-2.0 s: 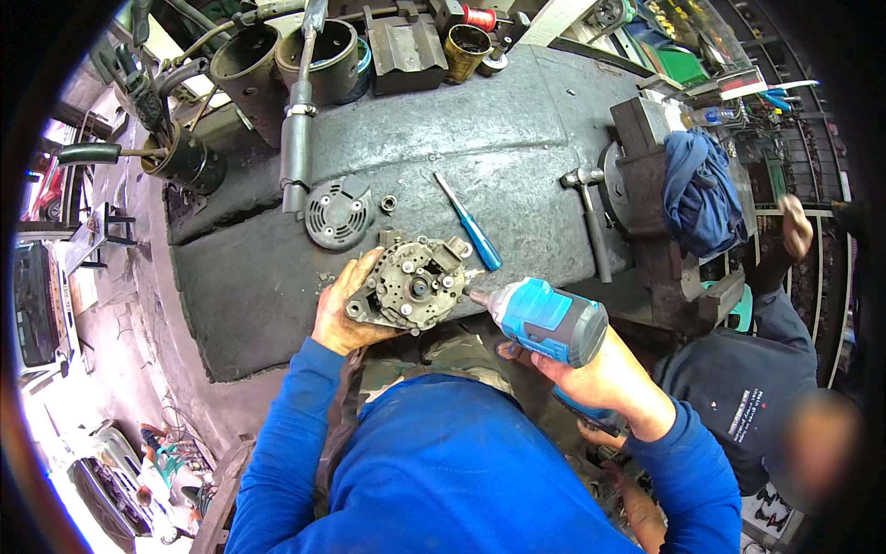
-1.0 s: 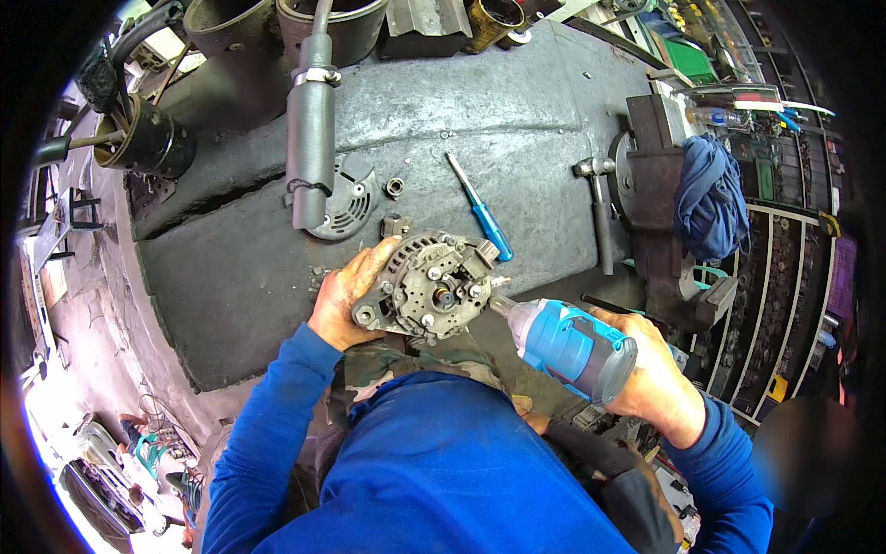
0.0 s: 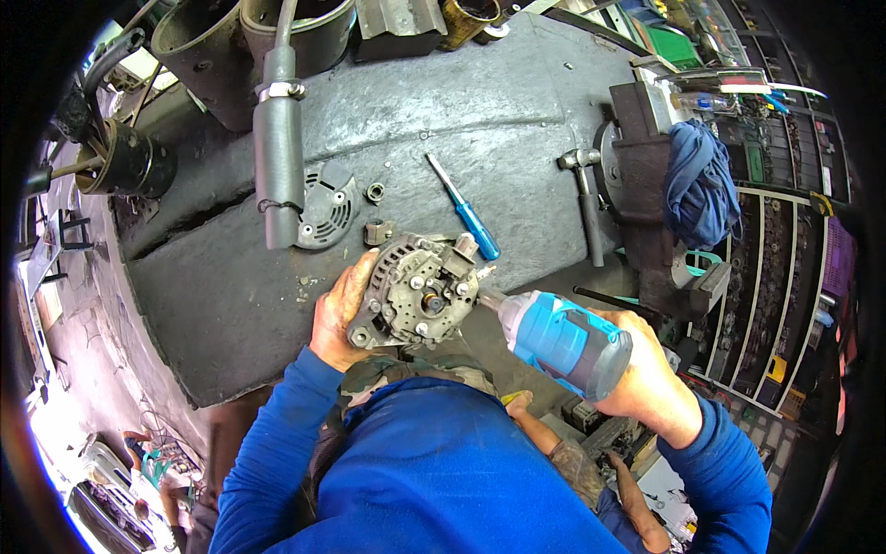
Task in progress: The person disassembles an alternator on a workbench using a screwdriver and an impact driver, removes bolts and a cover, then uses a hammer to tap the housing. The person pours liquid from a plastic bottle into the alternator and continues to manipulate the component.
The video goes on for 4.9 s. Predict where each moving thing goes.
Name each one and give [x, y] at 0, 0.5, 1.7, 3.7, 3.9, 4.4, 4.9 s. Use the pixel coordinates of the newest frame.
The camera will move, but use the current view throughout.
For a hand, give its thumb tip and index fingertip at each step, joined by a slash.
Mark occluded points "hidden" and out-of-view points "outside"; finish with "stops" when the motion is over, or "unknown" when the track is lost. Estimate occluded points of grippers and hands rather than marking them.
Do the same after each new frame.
metal alternator: [419, 289] [418, 289] [413, 287] [419, 298] [436, 304] stops
blue cordless impact driver: [565, 343] [570, 335] [613, 159] stops
bunch of long bolts: hidden hidden hidden hidden hidden [348, 310] [362, 231]
left hand: [410, 332]/[375, 251] [409, 332]/[369, 252] [348, 314]/[341, 290] [369, 264]/[358, 248] [377, 259]/[361, 245] [312, 331]/[349, 316] [365, 152]/[372, 117]
right hand: [557, 400]/[567, 329] [568, 374]/[567, 320] [569, 151]/[576, 135] [447, 325]/[462, 309] [489, 328]/[500, 317] [373, 349]/[343, 324] [522, 289]/[514, 264]

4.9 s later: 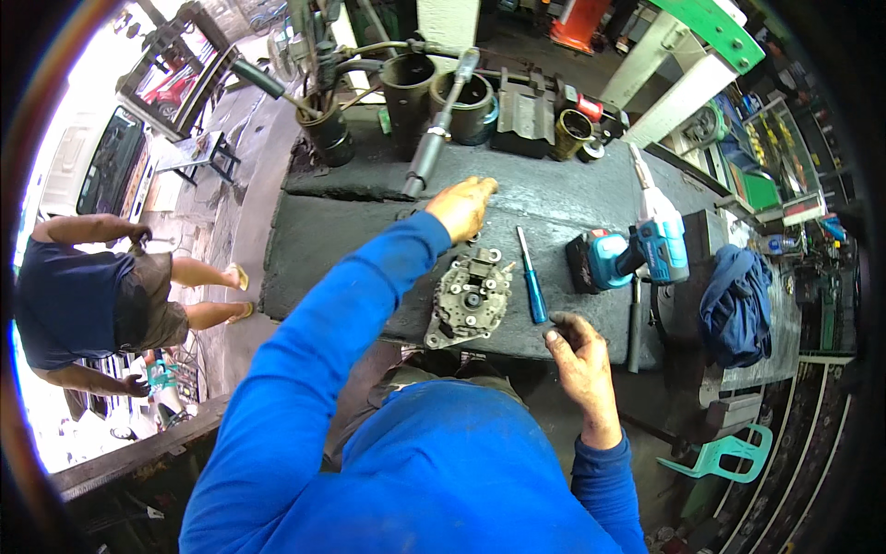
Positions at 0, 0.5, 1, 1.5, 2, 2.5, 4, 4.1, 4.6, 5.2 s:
metal alternator: [471, 296] [471, 296] [470, 296] [423, 303] [366, 287] [369, 283] [378, 287] stops
ball-peen hammer: [635, 317] [635, 317] [635, 317] [635, 317] [635, 317] [635, 299] [477, 340] [473, 328] [447, 318] [438, 327]
bunch of long bolts: [453, 253] [483, 218] stops
left hand: [477, 208]/[490, 187] [465, 214]/[462, 191] [467, 346]/[425, 299] [395, 307]/[389, 311] [345, 275]/[326, 272] [374, 298]/[335, 255] [383, 304]/[355, 242] [384, 303]/[357, 239] [385, 306]/[364, 236] [386, 306]/[365, 237]
right hand: [547, 336]/[551, 320] [555, 339]/[560, 329] [493, 246]/[481, 257] [473, 282]/[459, 301] [436, 314]/[442, 339] [622, 304]/[642, 308] [464, 342]/[472, 344] [460, 332]/[467, 331] [443, 322]/[448, 313] [441, 338]/[447, 330]

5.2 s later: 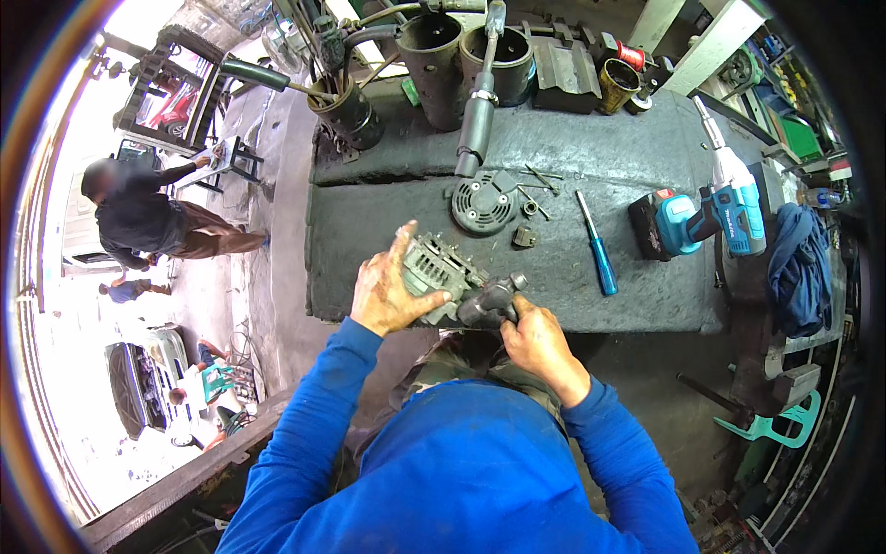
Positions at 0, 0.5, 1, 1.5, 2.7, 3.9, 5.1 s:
metal alternator: [439, 276] [438, 274] [439, 275] [441, 272] [442, 271] [431, 274] [410, 257]
ball-peen hammer: [504, 310] [556, 285] [508, 311] [545, 287] [514, 309] [696, 328] [736, 280]
left hand: [446, 294]/[412, 222] [452, 294]/[411, 219] [451, 293]/[412, 220] [451, 289]/[407, 218] [454, 289]/[407, 218] [367, 294]/[326, 258] [427, 290]/[390, 233]
right hand: [507, 320]/[513, 310] [539, 295]/[543, 287] [512, 325]/[512, 313] [536, 294]/[539, 283] [514, 319]/[514, 305] [678, 320]/[687, 304] [733, 267]/[730, 260]

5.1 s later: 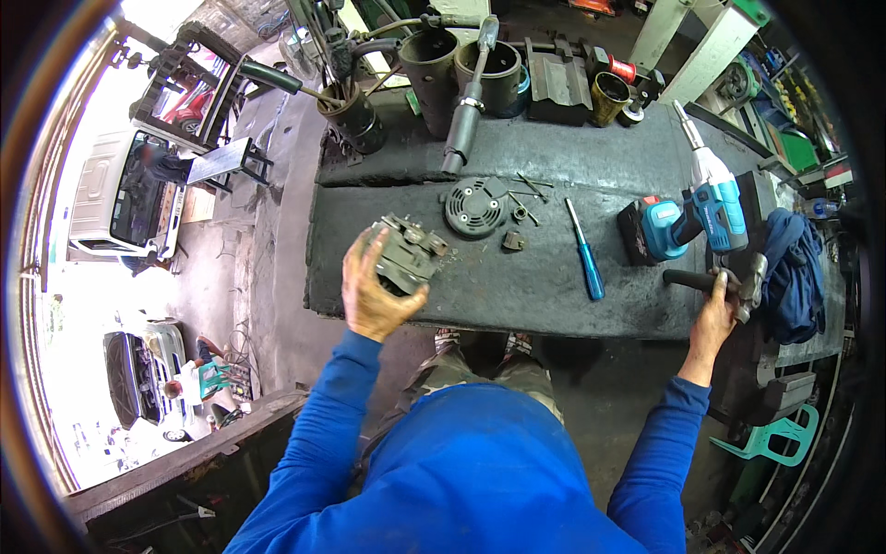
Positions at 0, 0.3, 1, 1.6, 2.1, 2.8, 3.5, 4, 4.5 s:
metal alternator: [404, 255] [395, 259] [404, 269] [408, 268] [411, 269] [416, 268] [415, 270] stops
ball-peen hammer: [725, 285] [727, 299] [724, 283] [514, 317] [482, 298] [476, 300] [496, 289] [485, 297] [500, 285]
left hand: [418, 288]/[386, 230] [360, 253]/[370, 231] [371, 241]/[354, 220] [419, 290]/[366, 210] [415, 285]/[378, 199] [413, 285]/[391, 199] [412, 286]/[390, 204] [412, 287]/[389, 205] [405, 291]/[386, 208]
right hand: [723, 274]/[721, 268] [729, 293]/[726, 286] [734, 273]/[728, 268] [501, 327]/[503, 316] [475, 311]/[484, 305] [473, 322]/[485, 313] [484, 314]/[495, 306] [481, 316]/[493, 307] [487, 308]/[497, 299]

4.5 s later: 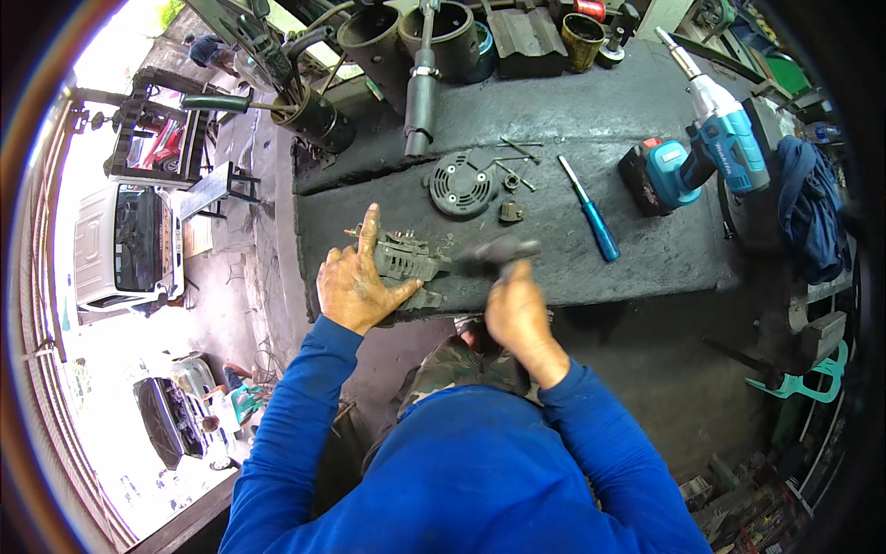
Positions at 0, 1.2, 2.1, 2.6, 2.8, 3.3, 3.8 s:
metal alternator: [406, 267] [388, 273] stops
ball-peen hammer: [504, 263] [705, 134] [714, 223] stops
left hand: [406, 287]/[366, 205] [491, 325]/[490, 280] [652, 315]/[621, 307] [655, 380]/[637, 364] [613, 428]/[589, 424] [593, 445]/[575, 442] [580, 415]/[571, 413]
right hand: [495, 288]/[505, 277] [685, 146]/[689, 152] unknown

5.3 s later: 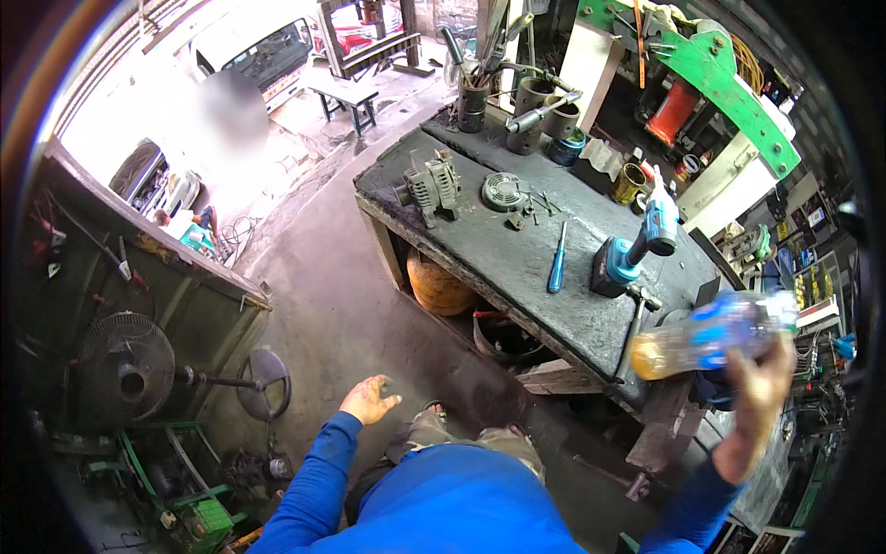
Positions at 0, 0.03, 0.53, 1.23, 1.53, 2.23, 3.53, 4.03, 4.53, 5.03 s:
blue-handled screwdriver: [558, 258] [558, 258] [558, 258] [506, 189] [460, 157] [431, 133] [476, 216] [541, 242] [565, 239] [565, 239]
clear plastic bottle with blue label: [709, 334] [683, 334] [448, 261] [395, 166] [398, 152] [400, 112] [372, 175] [376, 169] [433, 186] [466, 219]
left hand: [402, 400]/[389, 381] [405, 397]/[393, 377] [460, 290]/[446, 247] [389, 176]/[399, 144] [394, 164]/[411, 136] [399, 116]/[419, 97] [366, 187]/[376, 154] [377, 185]/[375, 148] [444, 206]/[441, 179] [411, 215]/[420, 199]
right hand: [733, 345]/[754, 303] [698, 348]/[720, 307] [517, 283]/[544, 263] [531, 194]/[545, 194] [476, 160]/[494, 160] [435, 143]/[454, 134] [490, 218]/[499, 217] [555, 254]/[561, 255] [501, 252]/[524, 240] [451, 237]/[483, 216]

